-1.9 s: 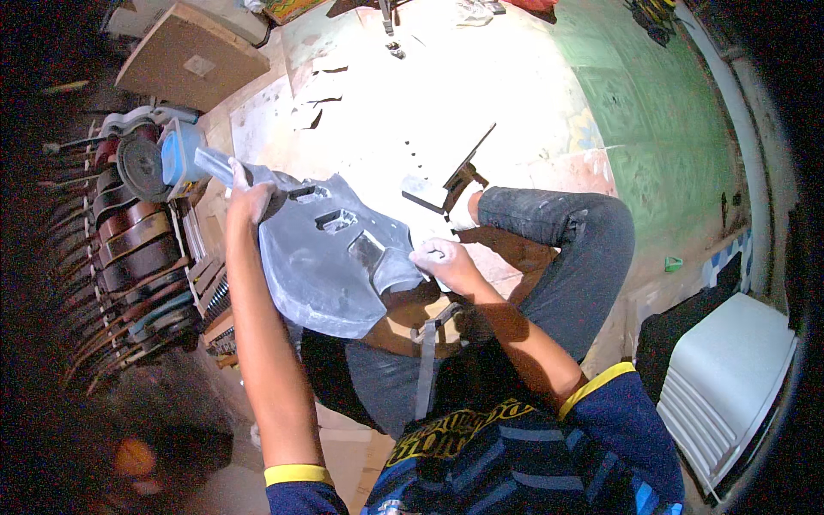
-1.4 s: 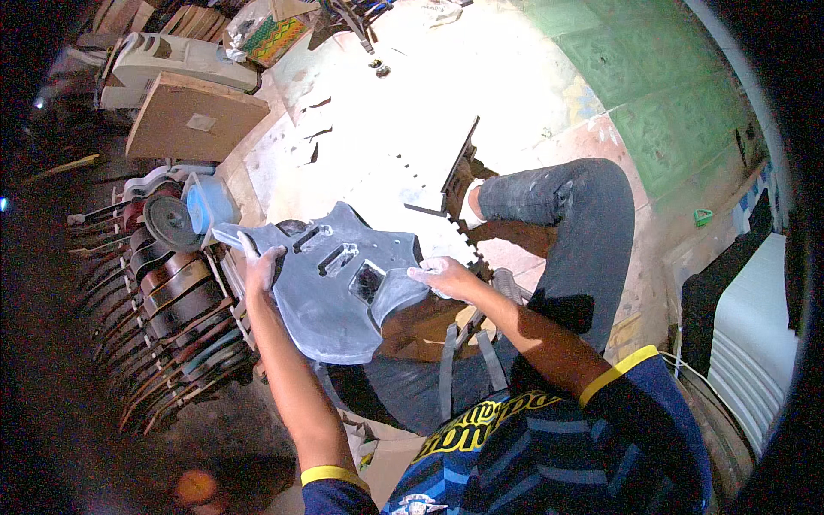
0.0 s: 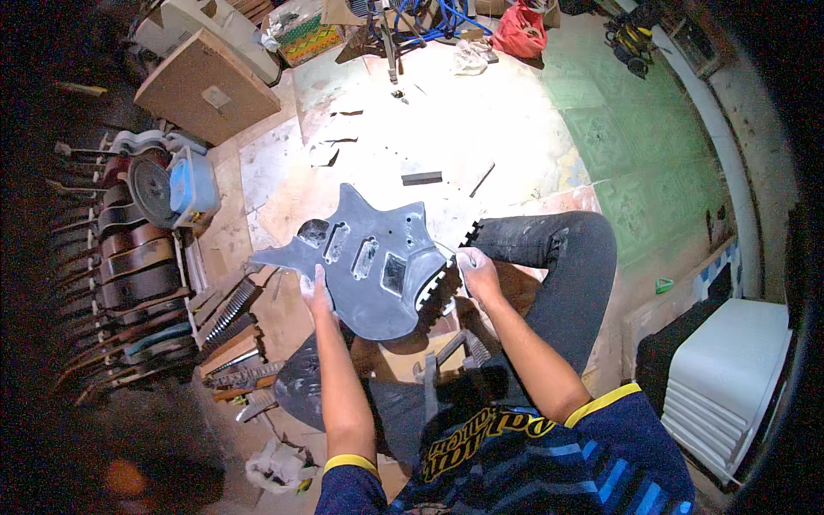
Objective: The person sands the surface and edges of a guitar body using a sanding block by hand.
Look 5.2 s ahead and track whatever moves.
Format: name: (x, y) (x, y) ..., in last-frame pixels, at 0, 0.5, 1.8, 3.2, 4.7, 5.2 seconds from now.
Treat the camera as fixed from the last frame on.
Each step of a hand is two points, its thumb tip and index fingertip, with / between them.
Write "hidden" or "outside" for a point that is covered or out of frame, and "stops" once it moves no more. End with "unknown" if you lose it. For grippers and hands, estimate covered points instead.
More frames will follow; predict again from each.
small white sanding pad: (463, 263) (465, 256) (466, 250) (429, 303) (431, 294) (427, 305)
left hand: (320, 266)/(315, 263) (356, 262)/(311, 273) (408, 255)/(364, 237) stops
right hand: (459, 258)/(458, 254) (461, 254)/(466, 254) (456, 246)/(465, 251) (428, 291)/(433, 295) (429, 289)/(432, 284) (423, 303)/(428, 300)

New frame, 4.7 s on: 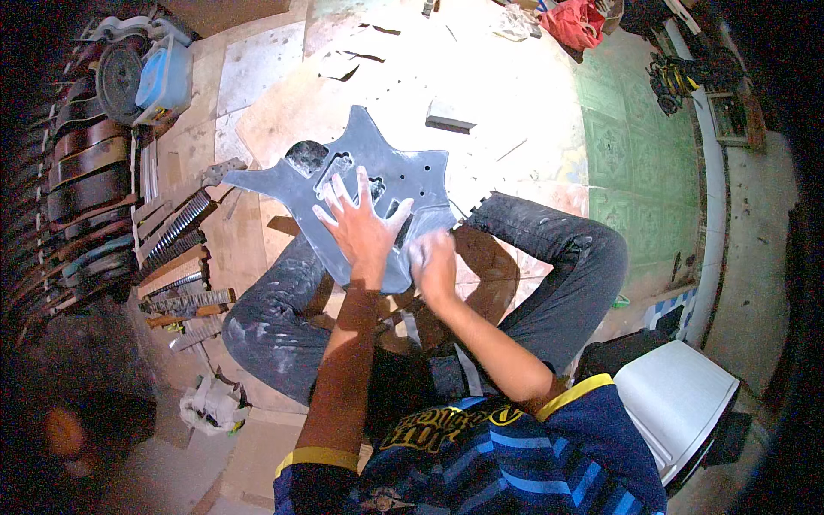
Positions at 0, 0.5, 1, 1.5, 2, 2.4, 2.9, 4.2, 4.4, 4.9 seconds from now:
grey electric guitar body: (359, 197) (360, 202) (372, 202) (383, 202) (377, 204) (377, 204) (377, 204) (357, 205) (349, 207) (357, 196)
small white sanding pad: (418, 254) (411, 265) (454, 221) (465, 222) (458, 217) (453, 219) (452, 224) (474, 238) (463, 231) (469, 210)
right hand: (418, 247)/(423, 243) (407, 261)/(413, 259) (442, 222)/(452, 224) (471, 202)/(473, 208) (467, 197)/(466, 201) (463, 197)/(459, 200) (459, 202)/(452, 201) (481, 213)/(465, 226) (463, 209)/(446, 223) (464, 184)/(459, 201)

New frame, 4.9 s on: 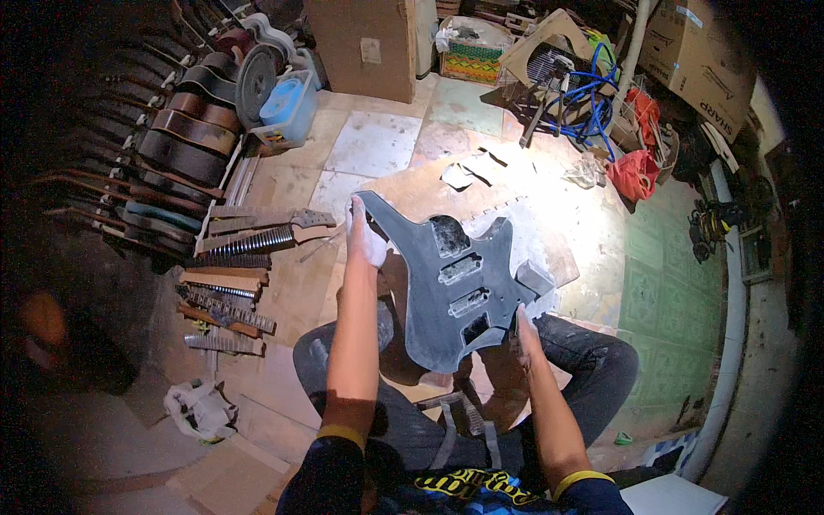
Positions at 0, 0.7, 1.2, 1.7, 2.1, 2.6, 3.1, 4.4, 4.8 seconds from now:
grey electric guitar body: (453, 286) (441, 281) (453, 290) (442, 289) (484, 287) (559, 330) (535, 350) (581, 350) (599, 354)
small white sanding pad: (518, 328) (529, 316) (526, 323) (502, 322) (521, 323) (566, 353) (567, 309) (560, 338) (550, 370)
left hand: (349, 196)/(368, 192) (349, 197)/(364, 194) (381, 216)/(381, 213) (403, 263)/(379, 257) (427, 257)/(409, 259) (502, 282)/(521, 292) (442, 317)/(459, 316) (486, 347)/(440, 307) (507, 361)/(478, 323)
right hand: (520, 305)/(511, 319) (529, 290)/(515, 303) (535, 298)/(517, 313) (515, 302)/(499, 318) (530, 307)/(508, 310) (567, 347)/(547, 340) (570, 286)/(532, 280) (553, 339)/(548, 326) (551, 405)/(557, 363)

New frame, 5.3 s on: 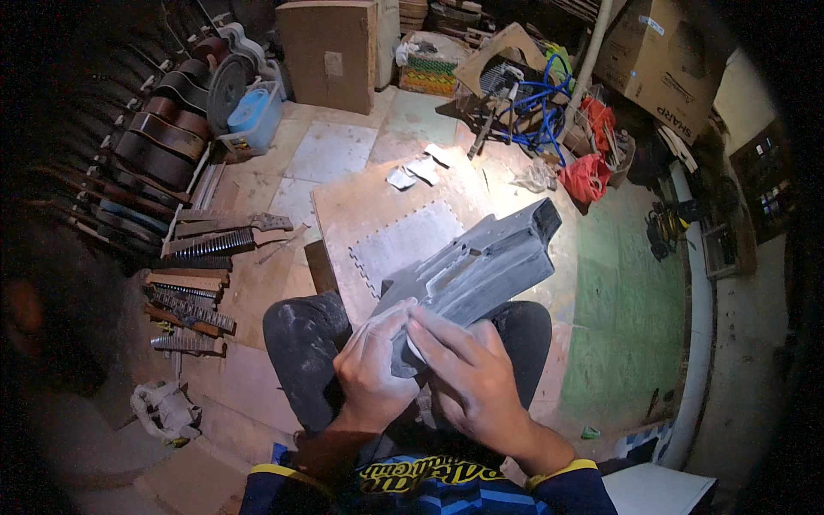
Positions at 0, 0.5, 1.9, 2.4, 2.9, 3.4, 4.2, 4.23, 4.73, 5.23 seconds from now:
grey electric guitar body: (463, 273) (461, 277) (471, 270) (475, 277) (466, 278) (452, 293) (427, 277) (423, 276) (410, 260) (413, 266)
small white sanding pad: (417, 342) (417, 346) (421, 341) (545, 278) (553, 269) (539, 237) (501, 222) (494, 225) (488, 202) (426, 254)
left hand: (408, 343)/(400, 306) (409, 345)/(398, 308) (425, 335)/(406, 304) (478, 341)/(459, 301) (461, 352)/(440, 307) (415, 376)/(382, 336) (372, 364)/(344, 335) (372, 363)/(344, 335) (355, 349)/(336, 312) (346, 357)/(330, 312)
right hand: (439, 373)/(412, 325) (441, 380)/(417, 331) (447, 377)/(429, 332) (534, 317)/(528, 285) (560, 309)/(556, 264) (547, 288)/(531, 236) (494, 296)/(475, 240) (492, 295)/(473, 237) (474, 252)/(484, 191) (457, 313)/(431, 252)

